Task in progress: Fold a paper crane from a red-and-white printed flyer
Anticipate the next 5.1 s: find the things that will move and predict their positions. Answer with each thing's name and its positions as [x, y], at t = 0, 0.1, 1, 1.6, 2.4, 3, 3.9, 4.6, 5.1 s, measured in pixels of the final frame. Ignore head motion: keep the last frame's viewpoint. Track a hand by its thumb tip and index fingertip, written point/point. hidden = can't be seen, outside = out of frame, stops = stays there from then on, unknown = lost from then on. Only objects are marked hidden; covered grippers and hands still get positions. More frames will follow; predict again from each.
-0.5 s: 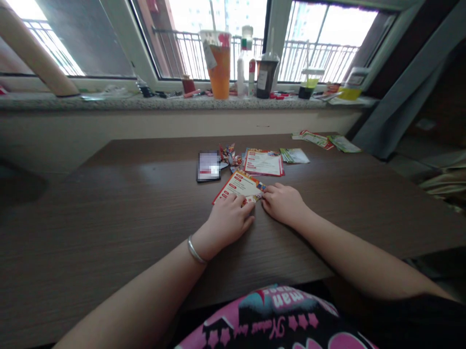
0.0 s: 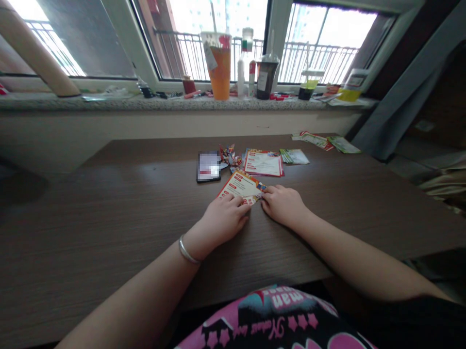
left hand: [247, 216]/[250, 208] [246, 216]/[249, 209] [230, 216]/[236, 221] [242, 219]/[249, 223] [244, 220]/[253, 222] [242, 219]/[253, 222] [245, 220]/[254, 216] [248, 220]/[253, 210] [248, 221]/[254, 211]
right hand: [262, 200]/[266, 200] [262, 200]/[266, 201] [264, 201]/[266, 200] [263, 200]/[262, 189] [252, 214]/[255, 184] [258, 200]/[262, 177] [260, 201]/[258, 189] [258, 198]/[260, 178] [262, 193]/[262, 178]

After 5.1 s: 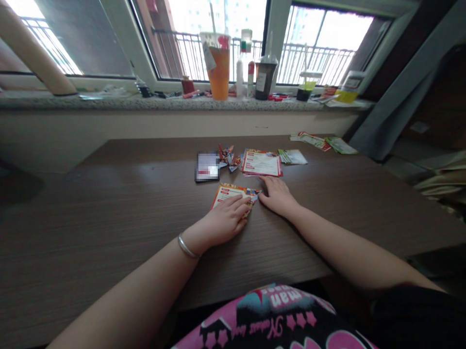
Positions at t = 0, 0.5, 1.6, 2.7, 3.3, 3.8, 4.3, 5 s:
red-and-white printed flyer: [235, 196] [236, 196] [242, 192] [242, 190] [243, 190] [249, 190] [254, 191] [256, 190]
left hand: [247, 220]/[252, 210] [246, 219]/[252, 212] [240, 216]/[249, 221] [241, 213]/[240, 204] [231, 206]/[235, 205] [231, 208]/[242, 206] [241, 215]/[248, 197] [248, 222]/[251, 200]
right hand: [260, 193]/[260, 178] [262, 190]/[259, 178] [257, 195]/[250, 190] [254, 207]/[252, 199] [255, 209]/[248, 201] [254, 205]/[250, 203] [259, 195]/[257, 196] [262, 194]/[260, 196]

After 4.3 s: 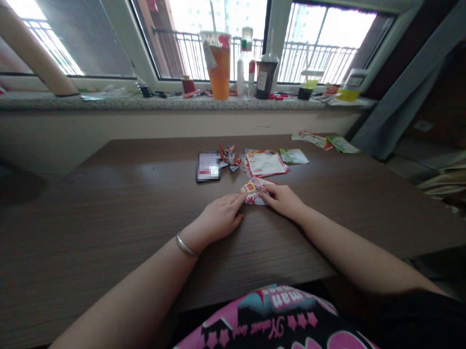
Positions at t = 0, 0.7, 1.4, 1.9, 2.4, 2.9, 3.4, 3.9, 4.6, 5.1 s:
red-and-white printed flyer: [255, 191] [257, 190] [258, 191] [259, 190] [258, 192] [258, 192] [264, 192] [260, 191] stops
left hand: [242, 216]/[249, 197] [249, 222]/[252, 200] [249, 224]/[253, 200] [248, 224]/[253, 201] [248, 225]/[253, 201] [247, 228]/[251, 203] [246, 226]/[254, 207] [247, 226]/[256, 207] [248, 225]/[255, 207] [248, 220]/[252, 211]
right hand: [260, 196]/[258, 196] [263, 194]/[261, 196] [265, 190]/[265, 191] [267, 190]/[266, 191] [265, 190]/[269, 193] [266, 191]/[269, 193] [274, 190]/[275, 191] [261, 197]/[259, 192] [258, 198]/[263, 199] [258, 198]/[263, 199]

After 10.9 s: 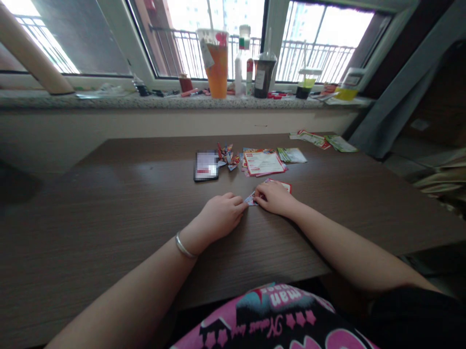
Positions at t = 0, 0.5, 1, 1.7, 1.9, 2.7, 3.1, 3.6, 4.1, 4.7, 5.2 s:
left hand: [242, 213]/[247, 209] [239, 212]/[241, 211] [235, 210]/[238, 212] [244, 216]/[252, 210] [245, 215]/[251, 210] [240, 215]/[244, 216] [235, 216]/[238, 220] [244, 215]/[247, 196] [244, 214]/[249, 198] stops
right hand: [255, 199]/[257, 199] [255, 198]/[258, 199] [255, 199]/[258, 199] [250, 201]/[252, 200] [250, 201]/[252, 200] [251, 201]/[253, 200] [251, 202]/[253, 201] [246, 208]/[250, 207] [250, 201]/[251, 188] [259, 193]/[262, 191] [257, 190]/[259, 192]

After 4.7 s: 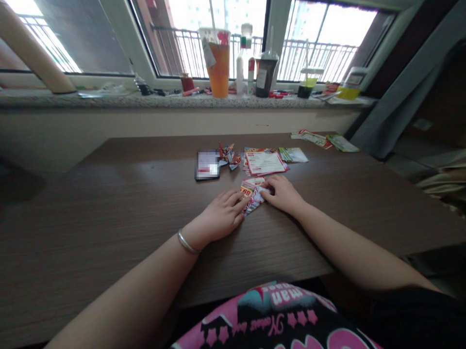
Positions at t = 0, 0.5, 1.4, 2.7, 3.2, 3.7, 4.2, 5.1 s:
right hand: [261, 191]/[263, 190] [259, 189]/[260, 191] [259, 187]/[260, 186] [251, 207]/[252, 182] [254, 200]/[253, 180] [258, 194]/[256, 181] [261, 189]/[259, 182] [262, 186]/[259, 181]

